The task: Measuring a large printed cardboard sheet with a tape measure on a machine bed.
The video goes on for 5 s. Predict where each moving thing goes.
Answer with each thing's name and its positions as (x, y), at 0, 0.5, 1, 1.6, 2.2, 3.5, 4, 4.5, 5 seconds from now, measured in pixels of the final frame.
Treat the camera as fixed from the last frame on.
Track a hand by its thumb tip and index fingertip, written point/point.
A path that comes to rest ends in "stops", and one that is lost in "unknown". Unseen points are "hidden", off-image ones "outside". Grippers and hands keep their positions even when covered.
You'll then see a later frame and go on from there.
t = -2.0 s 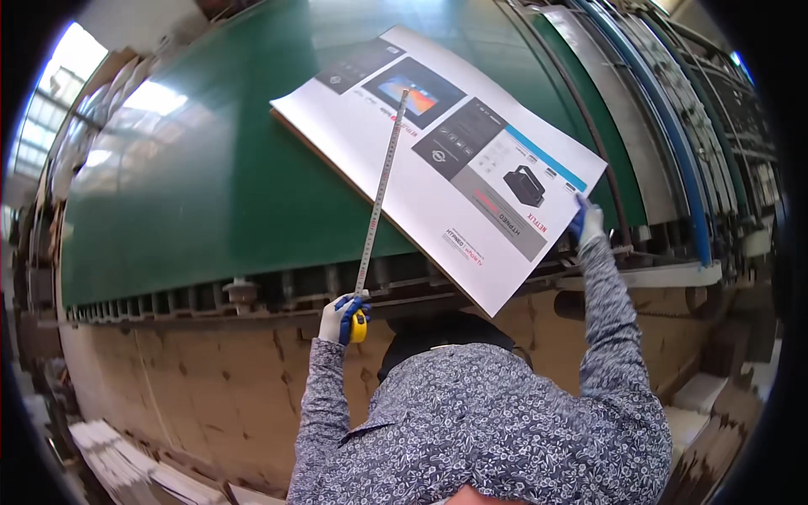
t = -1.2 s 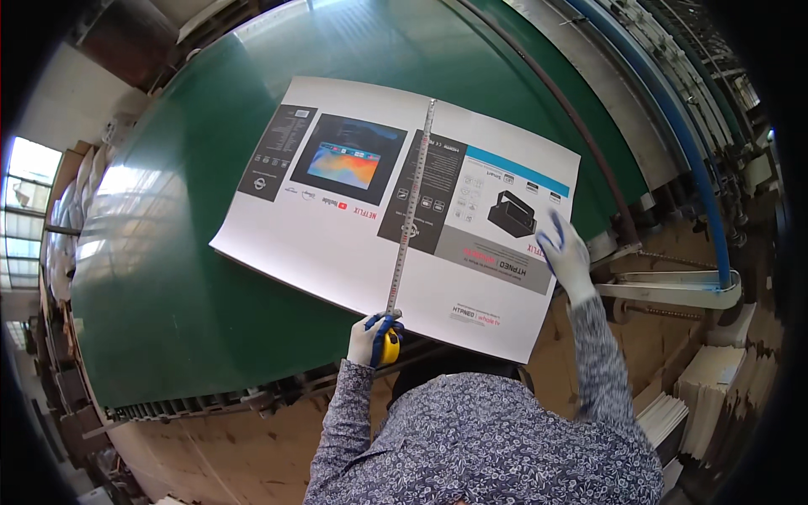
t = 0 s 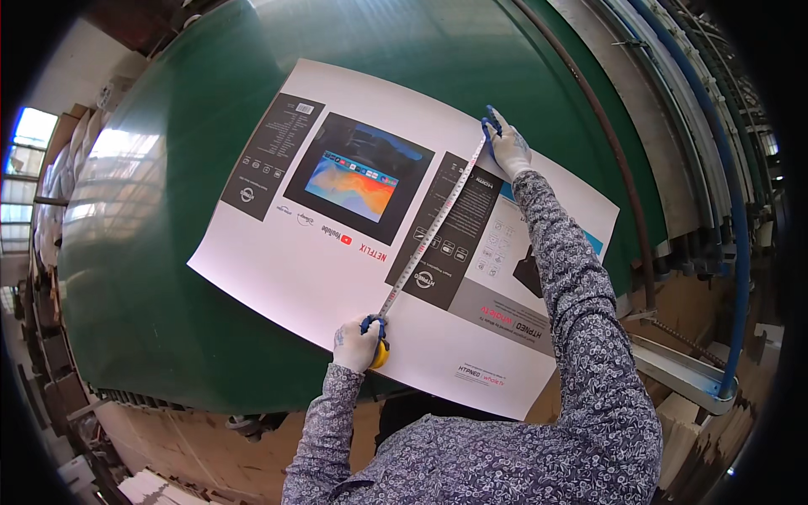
yellow tape measure: (377, 352) (382, 350) (364, 371) (375, 398) (374, 394) (356, 408) stops
left hand: (373, 323)/(378, 322) (375, 321)/(378, 322) (352, 344)/(359, 346) (357, 373)/(355, 382) (361, 371)/(358, 380) (352, 383)/(350, 383) (345, 383)/(346, 384) unknown
right hand: (485, 127)/(492, 111) (478, 128)/(491, 110) (485, 120)/(488, 111) (485, 117)/(487, 100) (486, 110)/(494, 93) (484, 131)/(487, 115) (472, 137)/(484, 114) stops

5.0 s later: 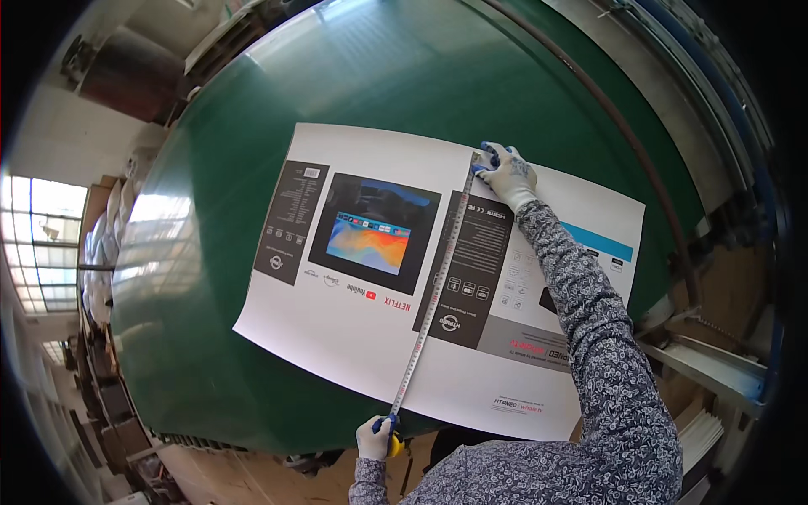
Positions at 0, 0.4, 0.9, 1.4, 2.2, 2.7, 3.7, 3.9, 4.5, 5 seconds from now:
large printed cardboard sheet: (439, 270) (439, 270) (439, 270) (439, 270) (439, 270) (439, 270) (439, 270) (439, 270) (425, 263) (410, 263)
yellow tape measure: (394, 443) (398, 444) (401, 437) (416, 430) (421, 427) (424, 426) (430, 426) (415, 439) (273, 386) (266, 367)
left hand: (388, 420)/(392, 422) (388, 422)/(392, 424) (395, 410)/(396, 417) (401, 409)/(402, 418) (400, 408)/(401, 419) (402, 408)/(402, 418) (412, 409)/(410, 414) (407, 416)/(408, 420) (266, 364)/(273, 363) (258, 344)/(264, 346)
right hand: (483, 172)/(489, 145) (482, 175)/(489, 148) (492, 148)/(497, 135) (488, 149)/(490, 138) (498, 143)/(490, 131) (497, 144)/(495, 133) (507, 141)/(505, 128) (496, 154)/(504, 125) (334, 212)/(334, 169) (307, 168)/(312, 138)

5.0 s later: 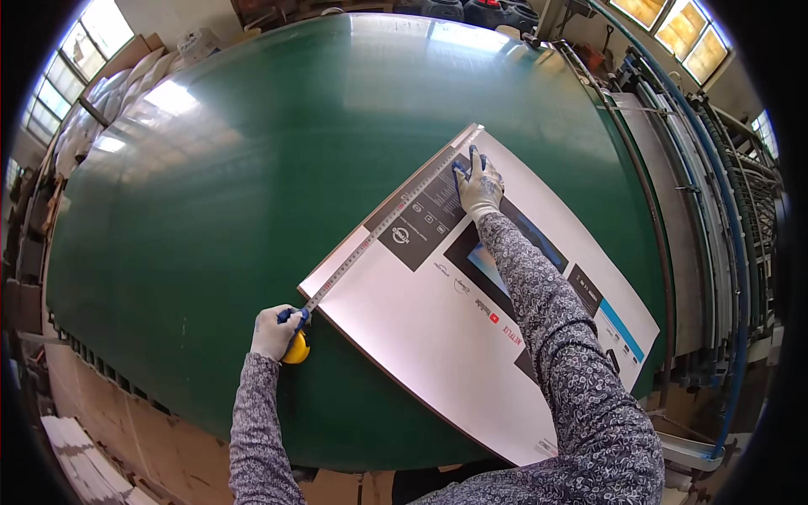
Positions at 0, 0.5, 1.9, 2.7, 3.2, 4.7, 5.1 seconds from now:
left hand: (298, 315)/(301, 320) (293, 320)/(297, 325) (295, 311)/(297, 320) (291, 301)/(288, 312) (296, 300)/(288, 310) (296, 296)/(287, 306) (290, 304)/(283, 311)
right hand: (455, 169)/(476, 149) (447, 167)/(458, 142) unknown

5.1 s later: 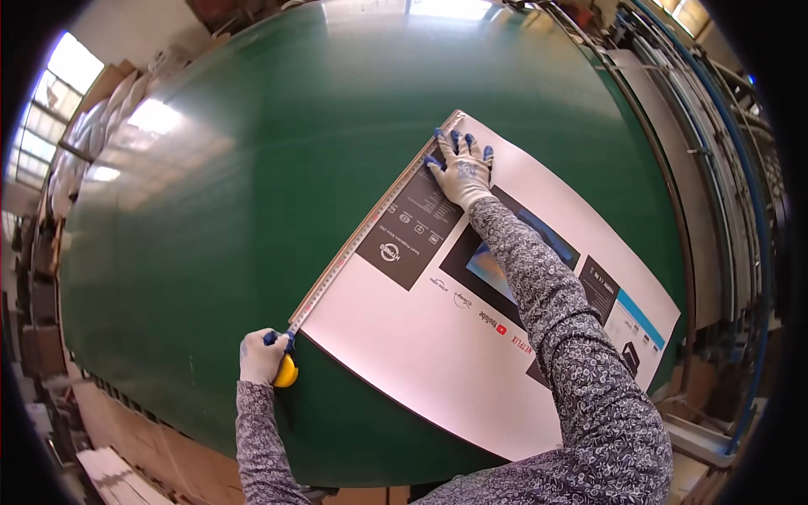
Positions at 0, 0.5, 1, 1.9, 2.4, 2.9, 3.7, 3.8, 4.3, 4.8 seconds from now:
large printed cardboard sheet: (495, 293) (495, 293) (495, 293) (495, 293) (495, 293) (495, 293) (495, 293) (495, 293) (536, 301) (542, 315)
yellow tape measure: (284, 370) (281, 371) (282, 373) (283, 373) (291, 368) (294, 366) (289, 368) (295, 357) (281, 351) outside
left hand: (284, 337)/(279, 344) (278, 341)/(277, 345) (279, 341)/(278, 346) (282, 340)/(280, 348) (286, 332)/(283, 342) (291, 332)/(287, 342) (291, 329)/(283, 341) (294, 325)/(285, 337) (277, 324)/(275, 327) outside/(522, 497)
right hand: (432, 161)/(443, 131) (432, 165)/(441, 139) (433, 165)/(439, 140) (432, 163)/(435, 138) (439, 151)/(445, 130) (444, 151)/(451, 129) (448, 150)/(458, 119) (475, 162)/(492, 126) (617, 465)/(626, 454) (571, 468)/(564, 466)

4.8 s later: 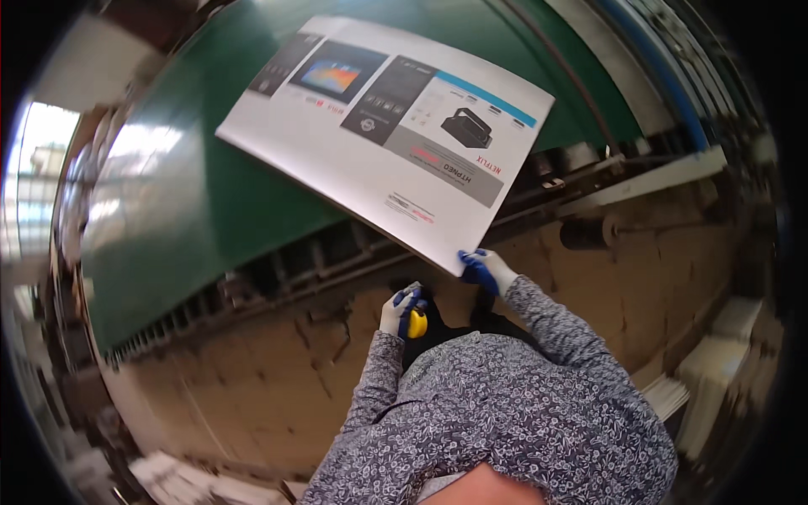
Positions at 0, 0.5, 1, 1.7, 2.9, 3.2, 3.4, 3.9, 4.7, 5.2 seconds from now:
yellow tape measure: (415, 323) (442, 313) (461, 303) (461, 293) (409, 324) (414, 320) (408, 325) (427, 325) (453, 308) (460, 259)
left hand: (411, 294)/(414, 286) (441, 290)/(436, 284) (461, 276)/(458, 269) (452, 265)/(457, 258) (399, 294)/(407, 283) (402, 291)/(410, 280) (398, 292)/(406, 281) (423, 297)/(424, 290) (451, 284)/(445, 270) (445, 233)/(461, 233)
right hand: (465, 250)/(462, 254) (459, 258)/(447, 241) (492, 176)/(484, 173) (505, 143)/(496, 142) (522, 113)/(520, 111) (525, 119)/(523, 117) (520, 125)/(515, 127) (502, 140)/(495, 142) (473, 270)/(464, 253) (609, 313)/(600, 314)

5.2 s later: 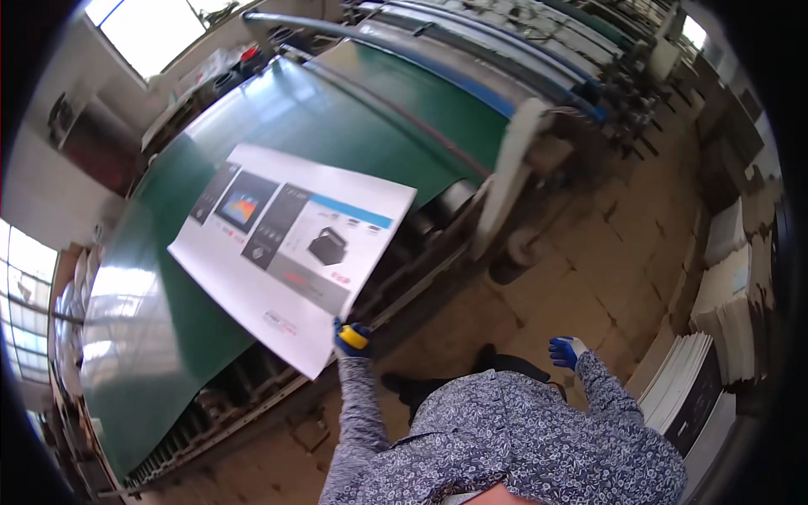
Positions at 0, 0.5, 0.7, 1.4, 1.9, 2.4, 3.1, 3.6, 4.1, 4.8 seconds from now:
large printed cardboard sheet: (285, 240) (294, 209) (331, 179) (379, 138) (390, 133) (383, 133) (374, 124) (355, 116) (354, 113) (370, 113)
yellow tape measure: (353, 337) (373, 325) (389, 324) (468, 266) (511, 233) (491, 222) (418, 221) (390, 205) (385, 201) (387, 189)
left hand: (333, 318)/(346, 314) (348, 294)/(368, 289) (362, 292)/(385, 290) (486, 351)/(486, 341) (482, 219)/(490, 223) (452, 211)/(470, 213) (399, 212)/(410, 213) (366, 198)/(376, 201) (367, 191)/(374, 193) (370, 179)/(377, 182)
right hand: (557, 333)/(548, 339) (520, 182)/(508, 181) (463, 147)/(452, 155) (482, 142)/(474, 146) (496, 118)/(490, 124) (514, 121)/(505, 128) (484, 123)/(480, 127) (449, 119)/(449, 121) (445, 128)/(444, 133) (446, 124)/(445, 135)

